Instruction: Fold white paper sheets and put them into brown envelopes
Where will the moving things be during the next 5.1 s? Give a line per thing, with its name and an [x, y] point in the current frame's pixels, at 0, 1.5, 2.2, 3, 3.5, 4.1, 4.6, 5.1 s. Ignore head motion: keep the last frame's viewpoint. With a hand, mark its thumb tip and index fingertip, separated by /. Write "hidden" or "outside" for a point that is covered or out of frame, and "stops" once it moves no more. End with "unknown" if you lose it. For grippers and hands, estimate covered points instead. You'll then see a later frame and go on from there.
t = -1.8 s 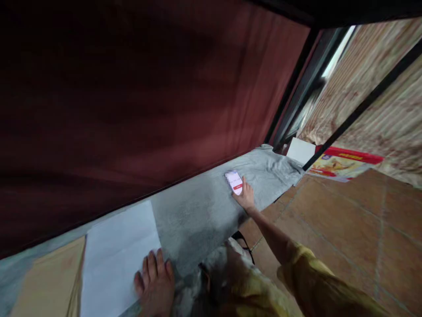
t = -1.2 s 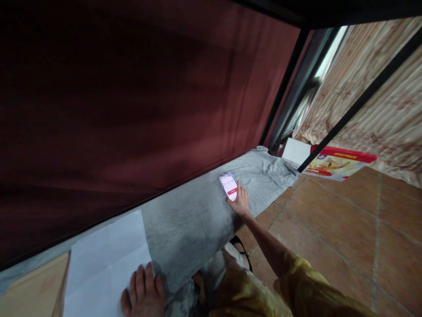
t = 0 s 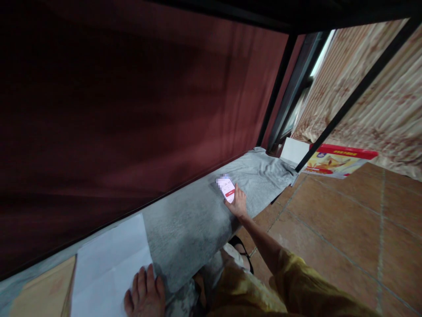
white paper sheet: [111, 269] [111, 269] [111, 269] [111, 269] [112, 281] [101, 294] [104, 289] [126, 270]
stack of brown envelopes: [45, 291] [45, 291] [45, 291] outside outside outside outside outside
left hand: [155, 282]/[150, 266] [156, 283]/[149, 266] [153, 279]/[145, 265] outside outside outside outside outside
right hand: [227, 200]/[236, 184] [226, 199]/[235, 185] [230, 199]/[239, 185] [158, 251]/[157, 252] [151, 252]/[151, 249] [141, 260]/[142, 258] [144, 260]/[141, 261] [162, 248]/[165, 247]

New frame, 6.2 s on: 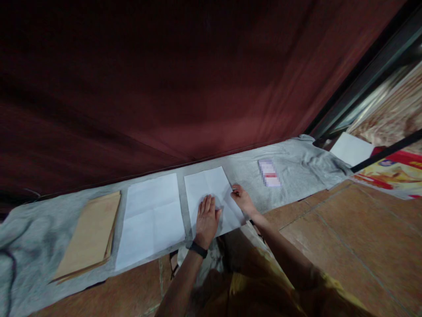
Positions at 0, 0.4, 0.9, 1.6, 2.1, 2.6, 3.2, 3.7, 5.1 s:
white paper sheet: [211, 200] [210, 199] [211, 202] [210, 203] [212, 205] [214, 209] [210, 203] [207, 194] [208, 192]
left hand: [219, 210]/[216, 198] [219, 210]/[215, 198] [200, 222]/[197, 211] [199, 242]/[191, 236] [197, 244]/[190, 236] [197, 250]/[186, 230] [183, 229]/[178, 215] [189, 218]/[169, 207] [215, 213]/[212, 199]
right hand: [233, 194]/[231, 188] [222, 205]/[218, 198] [241, 205]/[232, 197] [248, 223]/[235, 211] [249, 219]/[239, 205] [237, 209]/[229, 203] [234, 201]/[230, 203] [230, 195]/[230, 195] [219, 204]/[214, 195]

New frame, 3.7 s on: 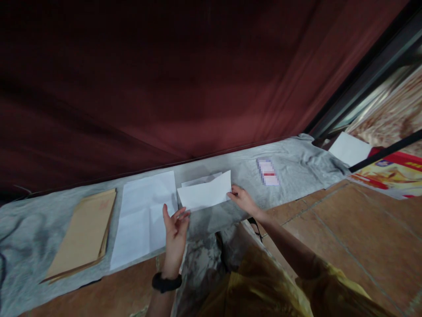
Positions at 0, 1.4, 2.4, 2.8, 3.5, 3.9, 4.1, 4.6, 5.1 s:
left hand: [186, 217]/[165, 205] [213, 212]/[209, 198] [215, 220]/[209, 204] [215, 222]/[209, 205] [213, 223]/[207, 206] [209, 228]/[197, 212] [209, 226]/[198, 210] [217, 218]/[211, 202] [216, 219]/[212, 204]
right hand: [229, 194]/[228, 194] [217, 203]/[212, 193] [219, 212]/[218, 197] [227, 211]/[227, 196] [216, 217]/[213, 202] [225, 213]/[223, 199] [226, 213]/[224, 199] [219, 212]/[217, 199] [214, 212]/[212, 200]

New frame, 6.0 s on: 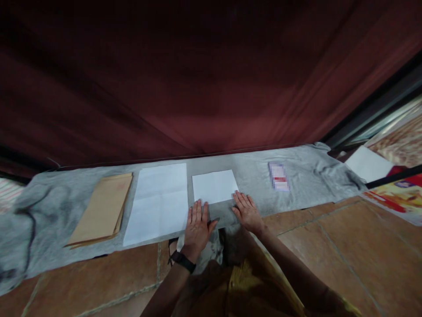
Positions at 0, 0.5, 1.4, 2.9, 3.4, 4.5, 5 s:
right hand: [234, 209]/[233, 195] [232, 207]/[231, 194] [232, 208]/[230, 195] [223, 207]/[221, 195] [233, 206]/[232, 193] [228, 205]/[226, 195] [236, 190]/[236, 187]

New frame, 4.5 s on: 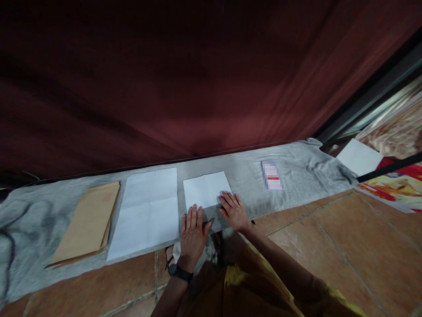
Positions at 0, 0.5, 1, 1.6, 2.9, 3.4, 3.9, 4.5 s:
white paper sheet: [206, 190] [207, 190] [207, 188] [201, 192] [213, 202] stops
left hand: [208, 223]/[201, 208] [206, 223]/[198, 208] [206, 223]/[198, 208] [192, 228]/[188, 213] [201, 214]/[200, 218] [200, 213]/[200, 216] [210, 216]/[210, 204] [217, 228]/[219, 211]
right hand: [221, 209]/[219, 198] [229, 193]/[229, 189] [225, 191]/[226, 192] [215, 212]/[209, 212] [230, 204]/[233, 188] [228, 211]/[222, 201] [225, 211]/[220, 202] [214, 228]/[210, 211]

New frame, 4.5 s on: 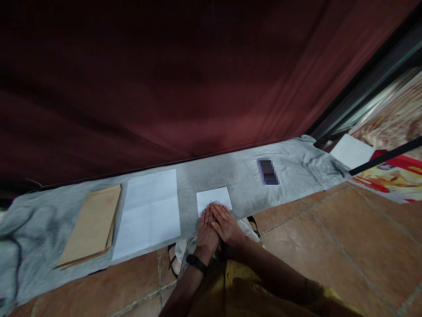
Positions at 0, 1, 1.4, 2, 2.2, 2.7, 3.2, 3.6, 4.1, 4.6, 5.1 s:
left hand: [217, 225]/[219, 209] [212, 229]/[204, 213] [223, 228]/[217, 212] [221, 230]/[221, 212] [221, 230]/[218, 213] [213, 232]/[206, 216] [212, 232]/[206, 215] [212, 232]/[206, 216] [213, 231]/[212, 213] [216, 230]/[216, 212] [212, 232]/[213, 214]
right hand: [214, 224]/[209, 209] [227, 224]/[224, 208] [229, 223]/[226, 208] [220, 224]/[218, 210] [224, 223]/[221, 209] [228, 217]/[224, 205] [228, 209]/[225, 198] [228, 207]/[225, 196] [219, 227]/[214, 214] [224, 225]/[219, 212] [230, 223]/[225, 210]

